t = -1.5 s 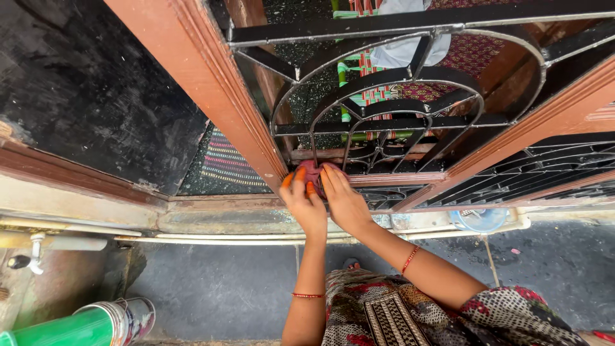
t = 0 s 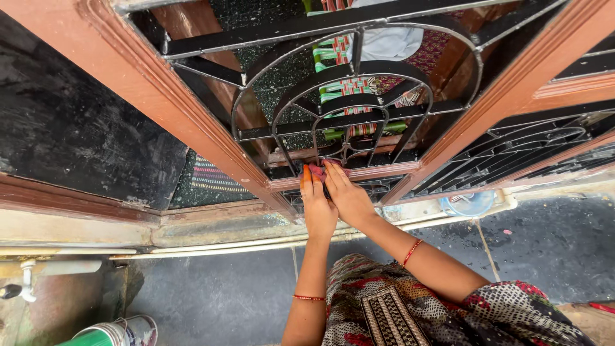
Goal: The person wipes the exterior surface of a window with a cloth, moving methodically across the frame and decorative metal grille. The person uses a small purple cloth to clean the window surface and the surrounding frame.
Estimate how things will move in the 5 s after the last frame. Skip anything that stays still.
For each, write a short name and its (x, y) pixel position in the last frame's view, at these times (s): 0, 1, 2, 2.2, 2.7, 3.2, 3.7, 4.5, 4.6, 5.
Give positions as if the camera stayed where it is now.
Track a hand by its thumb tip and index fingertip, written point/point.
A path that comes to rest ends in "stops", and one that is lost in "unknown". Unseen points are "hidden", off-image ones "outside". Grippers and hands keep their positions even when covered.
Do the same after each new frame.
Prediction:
small purple cloth: (318, 173) (317, 173) (346, 169) (345, 169) (374, 176) (371, 166) (367, 166) (395, 158) stops
left hand: (323, 196)/(315, 168) (323, 196)/(318, 178) (348, 194)/(339, 169) (350, 192)/(342, 167) (366, 198)/(357, 174) (380, 185)/(367, 167) (374, 184)/(363, 166) (396, 173)/(387, 151) (396, 171)/(387, 149) (395, 178)/(386, 153)
right hand: (336, 192)/(327, 169) (337, 188)/(328, 169) (359, 191)/(353, 164) (362, 192)/(352, 166) (389, 193)/(377, 168) (385, 188)/(381, 169) (385, 179)/(382, 170) (403, 176)/(403, 164) (401, 175)/(403, 166) (408, 176)/(405, 164)

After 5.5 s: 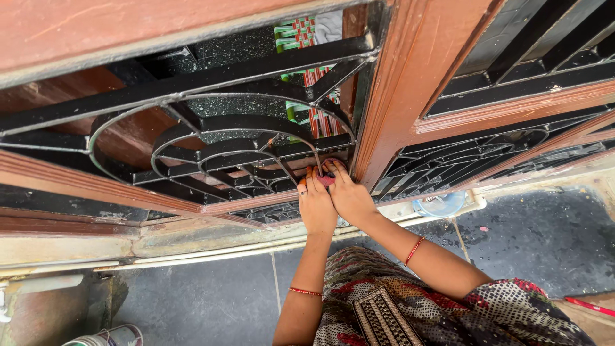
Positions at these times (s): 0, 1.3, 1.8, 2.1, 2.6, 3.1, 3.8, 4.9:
small purple cloth: (327, 179) (323, 175) (325, 169) (326, 180) (324, 181) (309, 153) (312, 157) (271, 166)
left hand: (327, 189)/(314, 170) (320, 190)/(319, 163) (326, 176)/(323, 160) (326, 187)/(320, 165) (327, 193)/(305, 173) (315, 175)/(304, 144) (317, 186)/(307, 148) (285, 186)/(268, 152)
right hand: (337, 192)/(340, 188) (333, 190)/(328, 171) (329, 181)/(325, 169) (332, 190)/(334, 182) (335, 195)/(336, 172) (330, 168)/(325, 128) (336, 172)/(325, 132) (293, 176)/(286, 142)

